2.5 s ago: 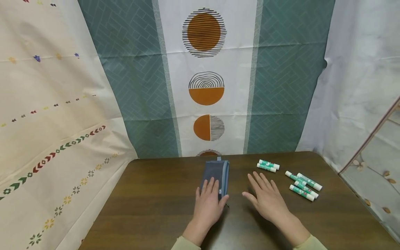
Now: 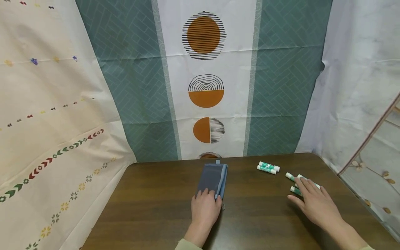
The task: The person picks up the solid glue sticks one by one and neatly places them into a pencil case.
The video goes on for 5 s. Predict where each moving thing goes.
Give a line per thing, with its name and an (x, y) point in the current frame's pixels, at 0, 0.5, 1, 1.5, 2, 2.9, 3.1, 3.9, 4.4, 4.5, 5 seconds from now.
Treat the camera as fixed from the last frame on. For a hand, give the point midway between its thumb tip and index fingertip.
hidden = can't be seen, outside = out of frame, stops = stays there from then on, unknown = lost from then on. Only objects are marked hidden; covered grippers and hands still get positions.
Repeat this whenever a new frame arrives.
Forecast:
blue mesh pencil case: (213, 182) (213, 183) (211, 182) (209, 183) (209, 182) (206, 181) stops
green and white glue stick: (296, 191) (296, 191) (296, 191) (296, 191) (296, 191) (300, 199) stops
left hand: (214, 196) (213, 197) (214, 200) (211, 202) (208, 199) (206, 195) (205, 193) (207, 195) (206, 196) (206, 196) (203, 197)
right hand: (291, 189) (300, 191) (304, 196) (304, 199) (304, 200) stops

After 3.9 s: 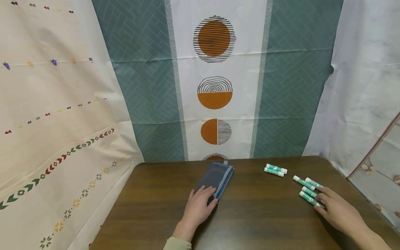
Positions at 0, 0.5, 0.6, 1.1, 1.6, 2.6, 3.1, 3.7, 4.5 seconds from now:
green and white glue stick: (310, 199) (309, 200) (309, 200) (310, 201) (300, 196) (252, 187) (234, 185) (222, 186) (216, 187)
left hand: (214, 196) (214, 197) (214, 197) (210, 197) (208, 192) (206, 191) stops
right hand: (314, 205) (312, 204) (312, 204) (314, 205) (302, 202) (254, 192) (235, 188) (224, 189) (217, 189)

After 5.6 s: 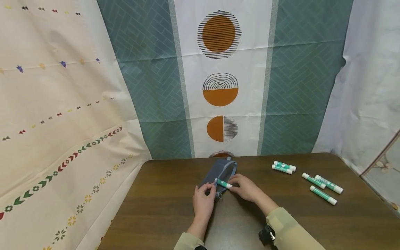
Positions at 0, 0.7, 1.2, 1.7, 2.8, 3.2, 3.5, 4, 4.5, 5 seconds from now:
green and white glue stick: (223, 183) (216, 183) (214, 182) stops
right hand: (227, 187) (220, 186) (218, 185) (217, 186) (230, 181) (250, 182) (261, 183) (285, 187) (306, 191) (322, 197)

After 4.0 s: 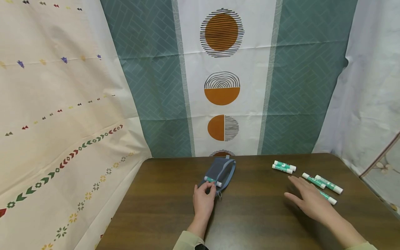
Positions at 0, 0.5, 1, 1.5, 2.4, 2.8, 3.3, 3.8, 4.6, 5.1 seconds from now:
green and white glue stick: (326, 197) (326, 197) (326, 197) (326, 197) (326, 197) (326, 197) (323, 198) (322, 198) (319, 195) (317, 193)
right hand: (285, 186) (306, 191) (322, 197) (327, 203) (331, 207) stops

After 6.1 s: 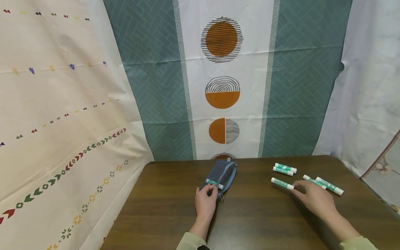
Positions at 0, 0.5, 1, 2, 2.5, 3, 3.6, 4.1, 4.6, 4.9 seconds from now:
green and white glue stick: (283, 184) (264, 180) (250, 179) (225, 180) (220, 180) (216, 179) stops
right hand: (291, 189) (271, 184) (257, 183) (232, 183) (226, 183) (223, 183) stops

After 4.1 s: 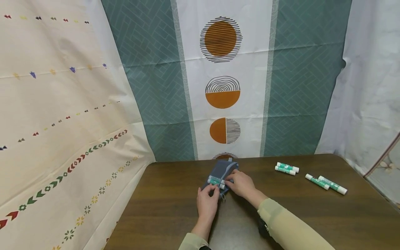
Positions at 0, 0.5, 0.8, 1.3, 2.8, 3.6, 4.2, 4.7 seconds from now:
right hand: (224, 183) (224, 183) (224, 182) (231, 179) (300, 176) (332, 180) (338, 186) (337, 188)

